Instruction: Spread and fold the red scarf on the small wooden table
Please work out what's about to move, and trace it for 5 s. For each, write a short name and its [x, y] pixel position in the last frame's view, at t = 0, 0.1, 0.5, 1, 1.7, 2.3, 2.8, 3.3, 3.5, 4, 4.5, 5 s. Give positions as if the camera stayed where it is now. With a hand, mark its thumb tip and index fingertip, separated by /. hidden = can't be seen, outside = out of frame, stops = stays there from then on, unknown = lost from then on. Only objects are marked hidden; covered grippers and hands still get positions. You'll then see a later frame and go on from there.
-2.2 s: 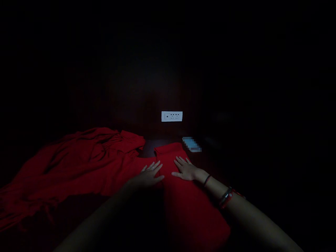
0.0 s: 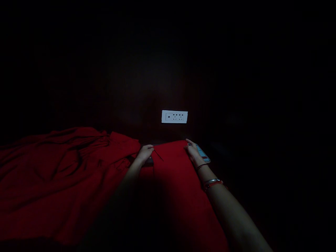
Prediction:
red fringed scarf: [123, 183] [123, 184] [125, 183] [124, 179] [126, 177] [127, 177] [125, 180] [124, 180] [125, 178] [125, 175] [122, 177] [120, 177]
left hand: [153, 149]/[156, 151] [153, 151]/[155, 151] [158, 159]/[158, 154] [161, 158]/[158, 152] [161, 156]/[156, 155] [156, 153]/[155, 151] [162, 163]/[162, 157] [167, 179]/[166, 173] [159, 160]/[161, 155] [164, 165]/[168, 167] [160, 164]/[161, 168] [156, 160]/[160, 157]
right hand: [184, 148]/[185, 139] [183, 148]/[184, 138] [165, 161]/[167, 154] [165, 152]/[164, 147] [175, 150]/[174, 150] [167, 152]/[167, 148] [166, 157]/[168, 158] [160, 154]/[164, 158] [168, 170]/[167, 161] [176, 179]/[168, 171] [177, 177]/[177, 164] [171, 171]/[171, 158]

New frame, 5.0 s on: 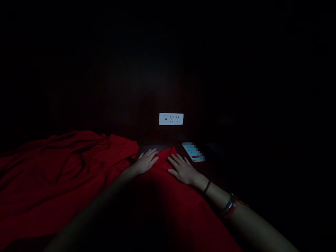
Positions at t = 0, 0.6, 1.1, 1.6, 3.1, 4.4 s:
red fringed scarf: [122, 178] [120, 184] [118, 186] [117, 188] [112, 200] [113, 197]
left hand: [155, 161]/[159, 158] [157, 175]/[162, 168] [156, 164]/[154, 156] [163, 179]/[164, 167] [170, 206]/[167, 183] [167, 211]/[166, 206]
right hand: [169, 170]/[169, 158] [172, 176]/[175, 164] [174, 155]/[177, 150] [170, 172]/[166, 161] [194, 187]/[191, 170] [203, 203]/[189, 189]

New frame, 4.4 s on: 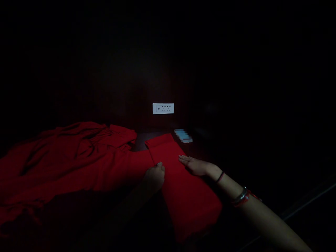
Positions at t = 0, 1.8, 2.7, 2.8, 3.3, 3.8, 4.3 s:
left hand: [163, 174]/[162, 172] [161, 149]/[155, 152] [159, 162]/[156, 152] [160, 162]/[157, 151] [147, 161]/[145, 151] [145, 167]/[140, 158] [140, 166]/[136, 158]
right hand: [189, 167]/[179, 160] [168, 150]/[171, 148] [168, 158]/[168, 147] [168, 159]/[169, 146] [161, 164]/[160, 150] [154, 164]/[156, 154] [148, 162]/[150, 152]

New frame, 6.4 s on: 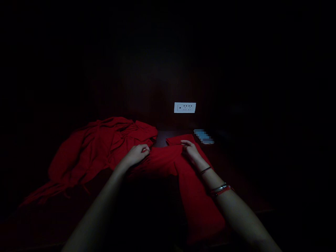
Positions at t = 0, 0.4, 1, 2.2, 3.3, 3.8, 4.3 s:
red fringed scarf: [142, 161] [142, 162] [144, 159] [144, 158] [142, 159] [141, 154] [140, 152]
left hand: [149, 151]/[148, 154] [158, 148]/[159, 143] unknown
right hand: [182, 145]/[178, 141] [175, 149]/[172, 148] [179, 156]/[174, 142] [176, 149]/[176, 140] unknown

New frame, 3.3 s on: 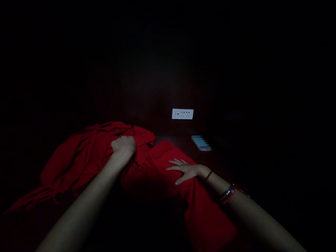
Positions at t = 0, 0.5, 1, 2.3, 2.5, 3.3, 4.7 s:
red fringed scarf: [136, 165] [136, 159] [136, 157] [134, 155] stops
left hand: [130, 143]/[131, 143] [166, 163]/[169, 157] [178, 168]/[180, 159] [167, 162]/[170, 155] [167, 162]/[170, 155] [167, 162]/[169, 155] [173, 171]/[178, 162]

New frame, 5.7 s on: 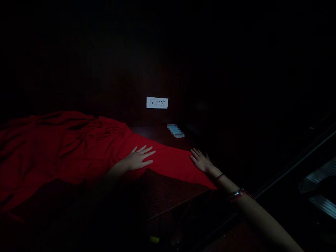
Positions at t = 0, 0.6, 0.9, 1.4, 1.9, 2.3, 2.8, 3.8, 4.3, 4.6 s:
red fringed scarf: [103, 150] [102, 152] [102, 152] [101, 152] [99, 153] [100, 152] [102, 151] [106, 159] [109, 158] [108, 154]
left hand: [152, 162]/[155, 152] [151, 161]/[153, 151] [149, 154]/[152, 147] [147, 155]/[149, 147] unknown
right hand: [190, 156]/[191, 150] [176, 166]/[178, 156] [176, 158]/[178, 149] [176, 156]/[179, 149] [166, 160]/[168, 151] [164, 153]/[167, 144] [194, 156]/[198, 151] [130, 137]/[129, 138] [129, 144]/[130, 140] [134, 141]/[133, 138]

